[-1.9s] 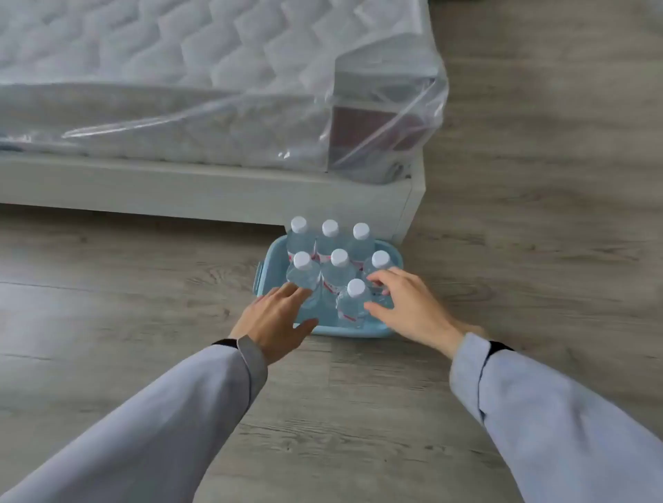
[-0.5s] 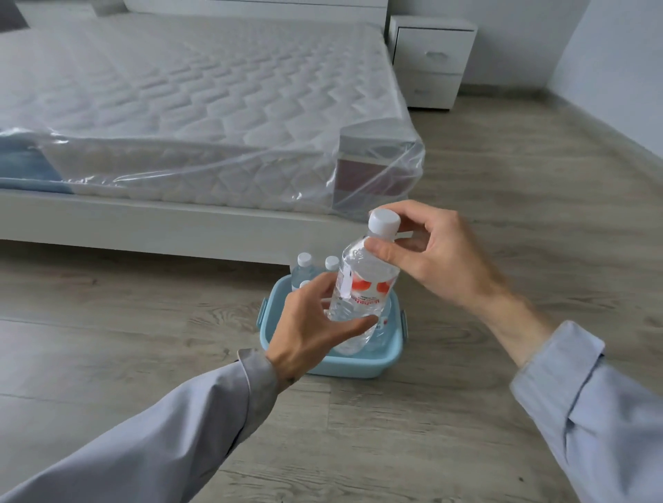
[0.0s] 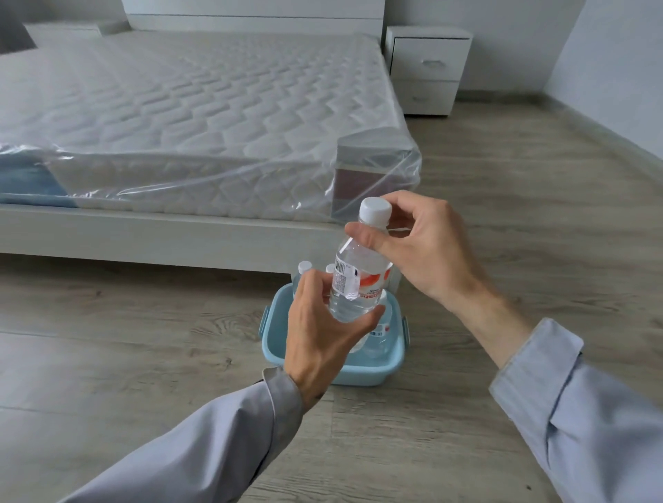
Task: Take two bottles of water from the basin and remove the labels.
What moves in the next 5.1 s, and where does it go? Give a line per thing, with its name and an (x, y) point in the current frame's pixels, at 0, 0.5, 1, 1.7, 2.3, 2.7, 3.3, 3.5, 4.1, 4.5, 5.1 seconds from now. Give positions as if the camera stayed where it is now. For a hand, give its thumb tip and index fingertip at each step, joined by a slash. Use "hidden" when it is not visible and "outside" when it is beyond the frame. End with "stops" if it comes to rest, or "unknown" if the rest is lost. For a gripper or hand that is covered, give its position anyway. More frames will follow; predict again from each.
clear water bottle with white cap: (360, 273) (366, 266) (346, 248) (353, 292) (323, 287) (291, 298) (281, 388) (284, 392) (275, 390) (278, 394) (287, 417)
clear water bottle with white cap: (379, 328) (379, 328) (379, 328) (379, 328) (379, 328) (379, 328) (379, 328) (379, 328) (379, 328) (379, 321) (376, 293)
red and white bottle label: (359, 281) (366, 269) (347, 247) (344, 250) (396, 262) (455, 305) (432, 405) (426, 398) (434, 400) stops
red and white bottle label: (380, 331) (380, 331) (380, 331) (380, 331) (380, 331) (380, 331) (380, 331) (380, 331) (380, 331) (375, 327) (375, 300)
left hand: (383, 311)/(341, 291) (370, 310)/(352, 275) (362, 284)/(334, 257) (367, 322)/(343, 293) (338, 325)/(317, 298) (309, 334)/(289, 307) (293, 424)/(280, 379) (294, 424)/(280, 388) (292, 419)/(270, 384) (293, 417)/(274, 387) (323, 341)/(307, 316)
right hand: (347, 230)/(362, 216) (368, 213)/(374, 192) (357, 268)/(366, 267) (335, 242)/(342, 251) (434, 228)/(437, 232) (470, 303)/(474, 303) (452, 402)/(448, 399) (442, 402)/(438, 398) (383, 312)/(390, 295) (372, 304)/(379, 293) (376, 268)/(383, 252)

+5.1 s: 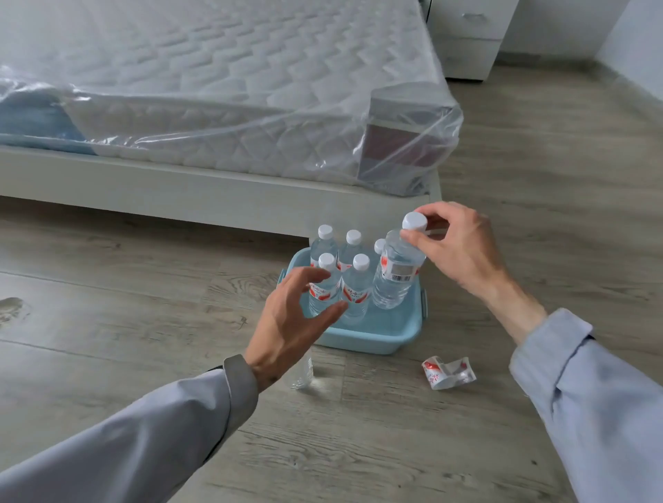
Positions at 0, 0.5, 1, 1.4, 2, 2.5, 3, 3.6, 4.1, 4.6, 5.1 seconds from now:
clear water bottle with white cap: (399, 262) (411, 244) (404, 247) (381, 215) (375, 214) (369, 218) (375, 258) (365, 256) (353, 279) (363, 303) (373, 307)
red and white bottle label: (399, 269) (411, 240) (401, 240) (382, 208) (376, 207) (369, 211) (369, 196) (474, 221) (496, 302) (458, 323) (448, 352)
left hand: (345, 305)/(328, 279) (394, 300)/(390, 260) (406, 294)/(394, 253) (397, 254)/(362, 226) (394, 250)/(354, 222) (388, 250)/(347, 226) (396, 290)/(363, 257) (393, 298)/(357, 260) (380, 318)/(349, 277) (383, 340)/(356, 301) (387, 344)/(363, 303)
right hand: (404, 234)/(412, 218) (439, 161)/(428, 137) (425, 177)/(418, 151) (410, 218)/(418, 210) (396, 219)/(400, 221) (394, 228)/(402, 228) (366, 198)/(371, 204) (532, 182)/(530, 187) (502, 299)/(500, 296) (466, 321)/(465, 318) (470, 329)/(469, 321)

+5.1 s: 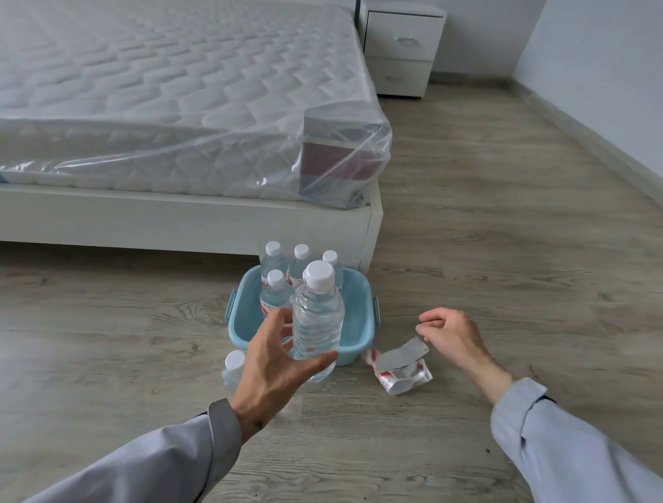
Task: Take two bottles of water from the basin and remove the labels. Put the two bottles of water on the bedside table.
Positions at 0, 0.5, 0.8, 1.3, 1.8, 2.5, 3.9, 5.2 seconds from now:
clear water bottle with white cap: (235, 375) (235, 375) (235, 375) (235, 375) (242, 366) outside hidden outside
clear water bottle with white cap: (318, 320) (317, 327) (327, 340) (321, 374) (316, 366) (368, 187) hidden outside
left hand: (335, 356)/(309, 317) (340, 356)/(312, 316) (333, 369)/(315, 332) (252, 419)/(228, 407) (267, 393)/(246, 364) (250, 177)/(224, 152) unknown
right hand: (417, 330)/(417, 323) (337, 348)/(336, 303) (321, 367)/(320, 315) (313, 399)/(317, 359) (305, 386)/(313, 349) (346, 210)/(365, 176) unknown

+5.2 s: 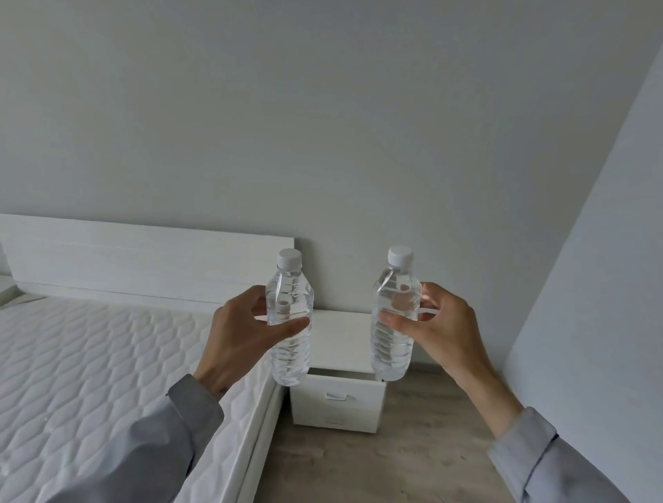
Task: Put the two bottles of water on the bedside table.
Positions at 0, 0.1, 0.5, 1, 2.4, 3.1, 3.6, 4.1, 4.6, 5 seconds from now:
clear water bottle with white cap: (290, 318) (288, 285) (296, 235) (307, 252) (319, 299) stops
clear water bottle with white cap: (396, 314) (377, 285) (349, 238) (334, 253) (330, 299) stops
left hand: (303, 322)/(287, 307) (300, 290)/(287, 277) (302, 242)/(295, 232) (311, 259)/(307, 250) (320, 306)/(319, 296) stops
right hand: (381, 318)/(399, 299) (365, 288)/(381, 276) (343, 241)/(354, 233) (329, 257)/(338, 248) (328, 305)/(330, 293) stops

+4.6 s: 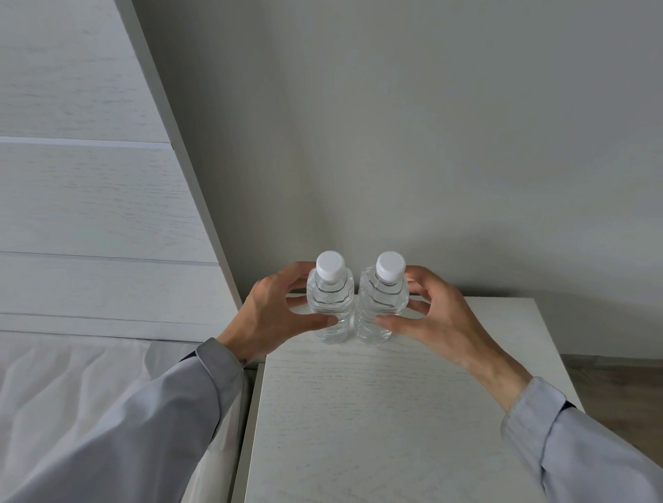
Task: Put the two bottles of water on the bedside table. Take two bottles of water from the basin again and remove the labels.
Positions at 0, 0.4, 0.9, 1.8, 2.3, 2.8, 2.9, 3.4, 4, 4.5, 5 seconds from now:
clear water bottle with white cap: (330, 298) (331, 297) (332, 298) (338, 312) stops

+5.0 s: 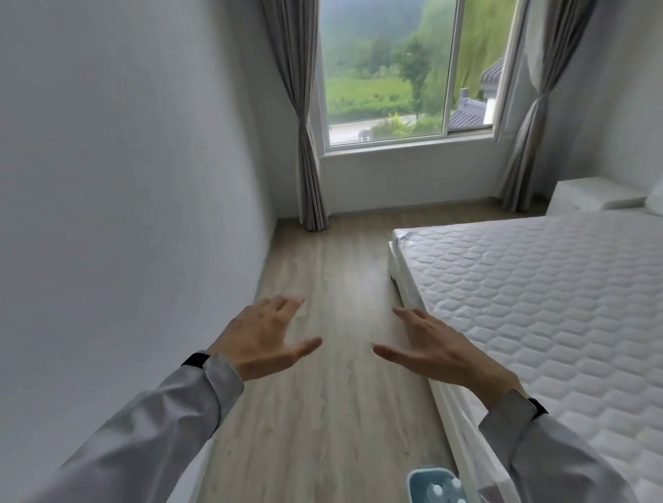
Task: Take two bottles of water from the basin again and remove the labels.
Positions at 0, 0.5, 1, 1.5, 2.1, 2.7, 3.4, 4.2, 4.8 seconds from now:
clear water bottle with white cap: hidden (422, 476) (422, 476) (422, 476) (417, 480) (410, 466) (396, 468) (389, 470) (393, 466)
left hand: (320, 337)/(303, 294) (389, 336)/(406, 306) (402, 418)/(422, 400) (413, 478)/(426, 466) (417, 492)/(427, 481) (423, 490)/(430, 473) (413, 477)/(426, 479) (400, 477)/(423, 481) (402, 474)/(423, 477)
right hand: (375, 346)/(394, 304) (416, 366)/(464, 359) (414, 455)/(447, 464) (423, 492)/(441, 495) (431, 488)/(439, 492) (427, 462)/(435, 468) (411, 475)/(423, 468) (408, 482)/(416, 477) (419, 477)/(419, 471)

